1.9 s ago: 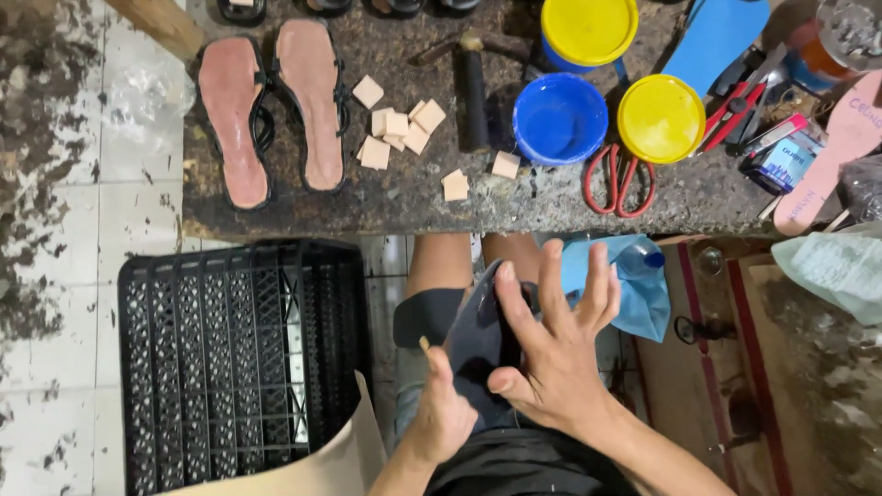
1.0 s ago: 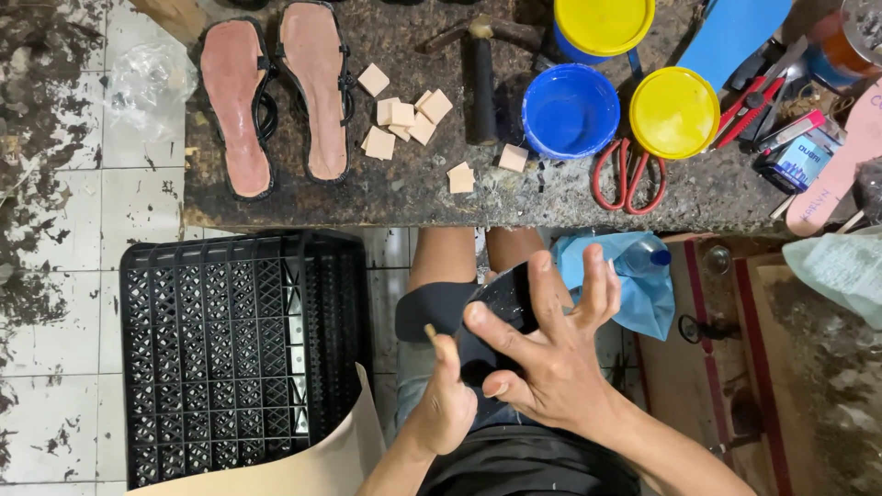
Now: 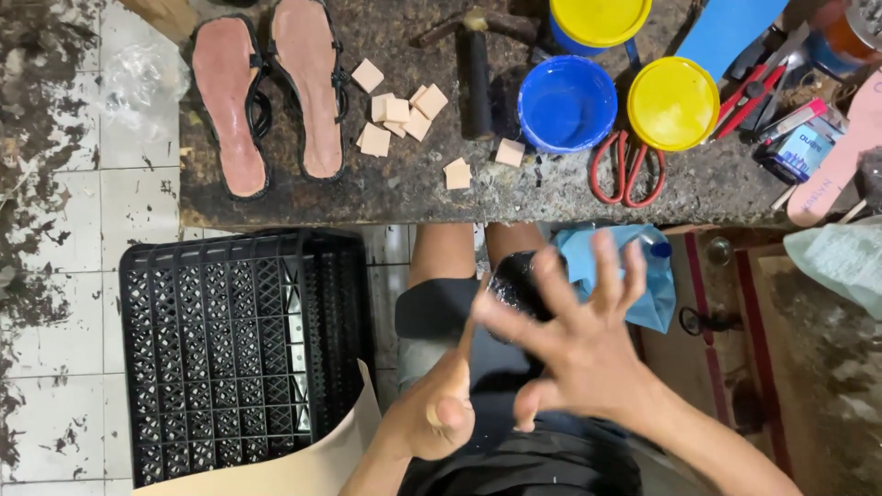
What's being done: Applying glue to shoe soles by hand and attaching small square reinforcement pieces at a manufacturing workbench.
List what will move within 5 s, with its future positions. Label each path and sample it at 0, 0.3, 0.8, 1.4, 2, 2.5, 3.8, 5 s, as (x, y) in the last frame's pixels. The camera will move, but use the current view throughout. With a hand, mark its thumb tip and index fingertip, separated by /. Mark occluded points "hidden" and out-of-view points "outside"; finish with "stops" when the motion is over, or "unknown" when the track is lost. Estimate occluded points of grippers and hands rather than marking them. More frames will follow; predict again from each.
black shoe sole: (502, 351) (507, 357) (493, 345) (489, 343) (462, 295) (499, 308) (510, 310) (492, 249)
left hand: (446, 412)/(496, 289) (449, 389)/(497, 283) (422, 374)/(480, 288) (420, 331)/(503, 286) (435, 317)/(472, 277) (443, 387)/(484, 288) (415, 363)/(501, 291) (364, 303)/(475, 241)
right hand: (515, 425)/(486, 308) (550, 365)/(519, 252) (509, 409)/(507, 284) (505, 366)/(474, 277) (580, 158)/(579, 152) (511, 446)/(490, 317) (528, 404)/(501, 279) (514, 471)/(463, 374)

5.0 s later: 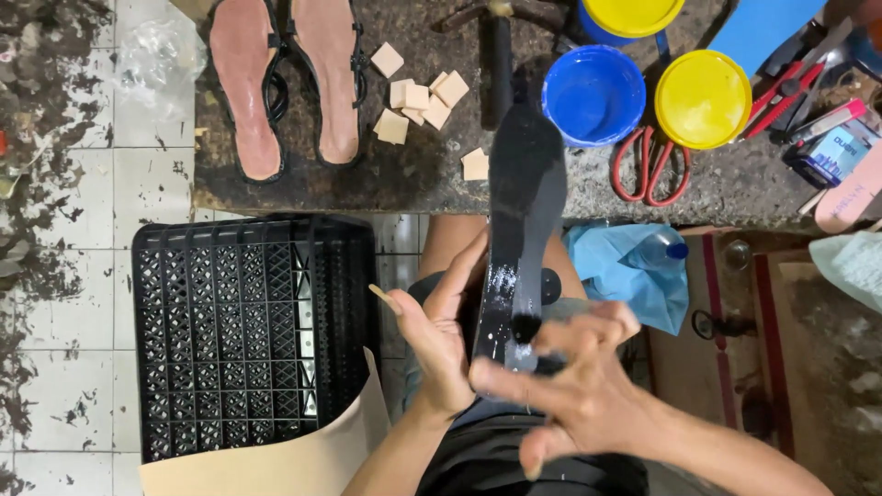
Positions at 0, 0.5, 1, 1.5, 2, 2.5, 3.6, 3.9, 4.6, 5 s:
black shoe sole: (520, 241) (512, 247) (501, 249) (501, 247) (514, 292) (514, 311) (493, 361) (497, 374) (499, 367) (492, 347)
left hand: (387, 292)/(500, 232) (384, 271)/(493, 223) (370, 258)/(478, 211) (370, 266)/(480, 219) (439, 277)/(503, 259) (475, 326)/(486, 258) (480, 281)/(502, 231) (492, 301)/(512, 242) (481, 296)/(508, 240) (467, 269)/(474, 219)
right hand: (534, 469)/(483, 368) (509, 472)/(486, 341) (507, 469)/(502, 353) (503, 469)/(499, 369) (547, 336)/(603, 256) (534, 343)/(577, 241) (537, 408)/(508, 309) (541, 405)/(518, 309) (586, 367)/(561, 247) (510, 448)/(496, 330)

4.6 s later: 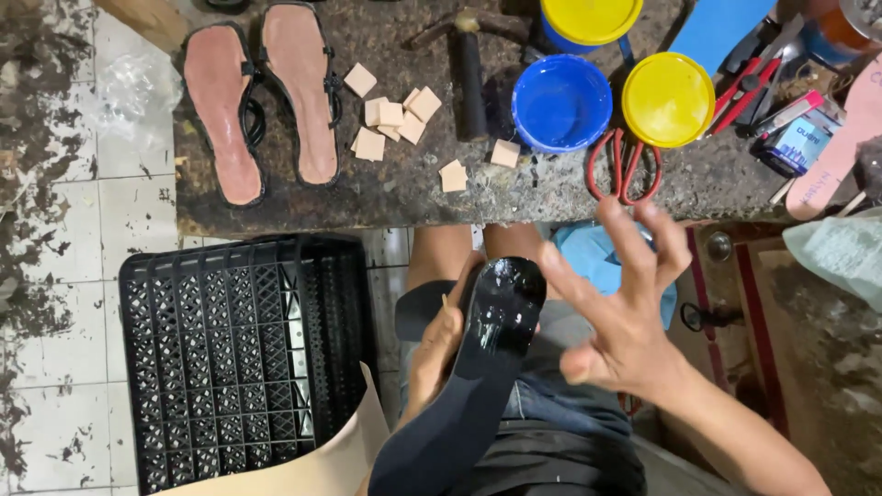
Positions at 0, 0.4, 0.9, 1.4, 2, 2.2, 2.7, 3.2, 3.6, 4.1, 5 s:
black shoe sole: (475, 379) (469, 359) (475, 356) (451, 336) (461, 299) (472, 295) (477, 301) (485, 293) (475, 283) (461, 283) (456, 306)
left hand: (452, 310)/(479, 253) (440, 283)/(446, 234) (450, 277)/(447, 228) (429, 269)/(480, 262) (441, 278)/(436, 221) (445, 288)/(458, 227) (453, 288)/(465, 224) (454, 271)/(465, 209) (441, 248)/(491, 211) (424, 237)/(468, 205) (430, 289)/(484, 277)
right hand: (553, 374)/(524, 258) (491, 458)/(469, 343) (487, 441)/(466, 349) (533, 175)/(549, 109) (548, 332)/(503, 278) (487, 453)/(458, 332) (491, 479)/(469, 354) outside/(446, 368) (476, 495)/(446, 348) outside/(439, 387) (468, 428)/(460, 309)

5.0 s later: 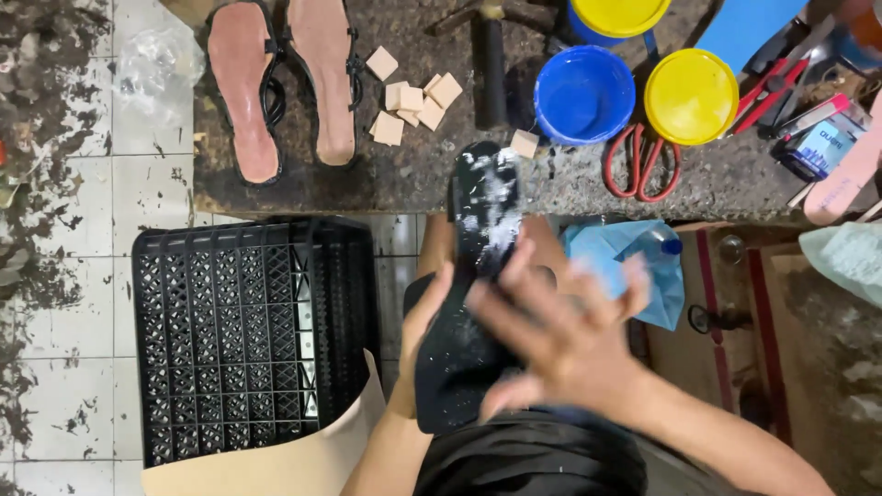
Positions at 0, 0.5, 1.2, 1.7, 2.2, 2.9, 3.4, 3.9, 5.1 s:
black shoe sole: (475, 289) (407, 327) (423, 313) (457, 331) (471, 343) (468, 332) (457, 319) (465, 346) (433, 239)
small beige square piece: hidden (468, 167) (495, 235) (492, 263) (510, 269) (500, 256) (483, 243) (503, 271) (493, 272)
left hand: (451, 271)/(506, 262) (381, 298)/(408, 264) (400, 288)/(417, 251) (437, 314)/(463, 269) (449, 326)/(489, 279) (451, 282)/(485, 267) (438, 263)/(485, 257) (466, 294)/(476, 252) (353, 267)/(387, 233)
right hand: (484, 408)/(482, 290) (477, 189)/(474, 137) (516, 236)/(534, 164) (519, 270)/(540, 209) (508, 268)/(524, 172) (532, 199)/(540, 127) (596, 159)/(583, 161) (508, 334)/(490, 257) (491, 294)/(510, 224)

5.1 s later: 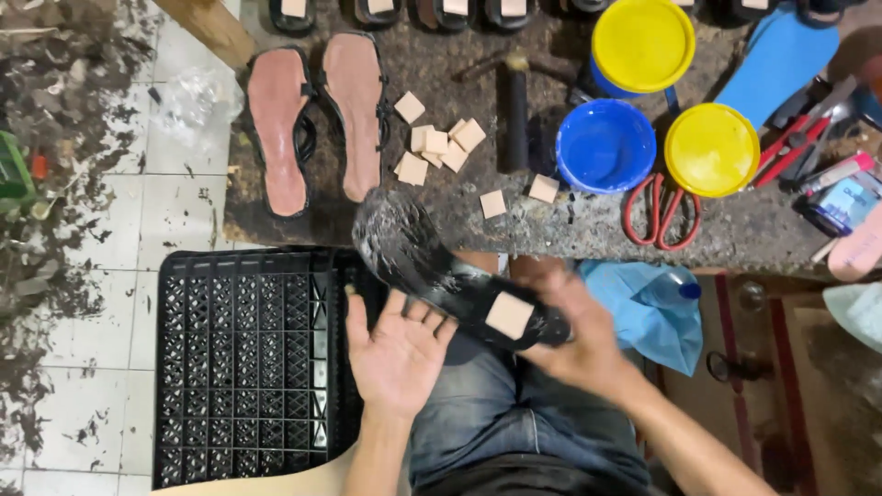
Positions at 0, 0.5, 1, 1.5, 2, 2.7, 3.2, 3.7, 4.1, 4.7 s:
black shoe sole: (452, 282) (354, 120) (361, 126) stops
black shoe sole: hidden (478, 313) (483, 319) (488, 321) (489, 335) (541, 357) (552, 372) (559, 360) (552, 372) (564, 386)
small beige square piece: (509, 314) (360, 209) (361, 197) stops
left hand: (372, 303)/(406, 271) (337, 161)/(321, 112) (375, 217)/(359, 202) (441, 337)/(415, 297) (415, 317)/(508, 277) (477, 343)/(523, 298) (496, 391)/(522, 336) (507, 373)/(532, 318) (448, 323)/(569, 318) (522, 424)/(573, 364)
right hand: (507, 340)/(528, 273) (494, 289)/(516, 219) (520, 346)/(498, 281) (530, 366)/(572, 292) (562, 193)/(578, 137) (590, 440)/(557, 320) (560, 452)/(574, 317) (545, 444)/(539, 338) (573, 371)/(611, 293) (578, 444)/(576, 318)

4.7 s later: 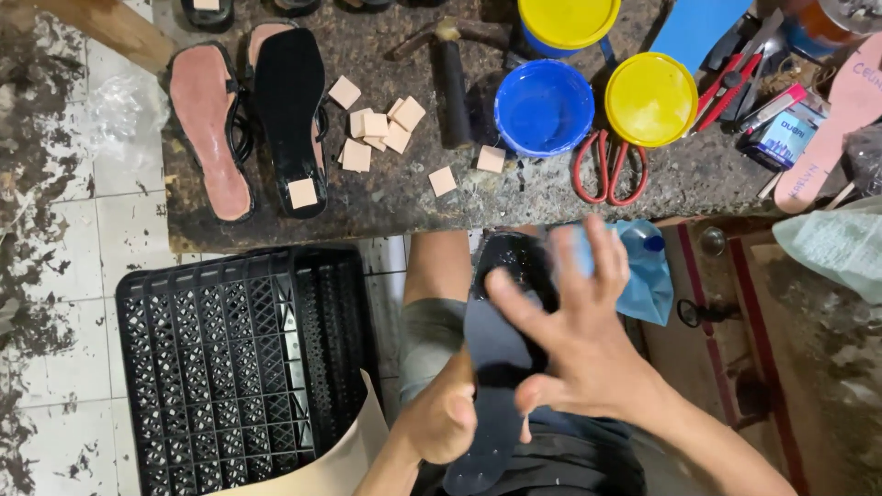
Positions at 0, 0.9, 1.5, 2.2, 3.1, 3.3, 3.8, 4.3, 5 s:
black shoe sole: (502, 358) (487, 353) (492, 368) (445, 328) (498, 350) (469, 323) (500, 351) (476, 311) (483, 290)
left hand: (456, 401)/(519, 335) (414, 392)/(482, 304) (411, 393)/(503, 309) (413, 315)/(462, 299) (432, 411)/(502, 317) (391, 378)/(466, 289) (424, 406)/(488, 311) (385, 370)/(449, 294) (373, 382)/(461, 316)
right hand: (519, 413)/(503, 289) (501, 444)/(474, 324) (532, 366)/(505, 261) (521, 162)/(538, 108) (514, 416)/(480, 290) (486, 461)/(466, 336) (512, 435)/(482, 290) (494, 478)/(461, 356) (491, 434)/(469, 313)

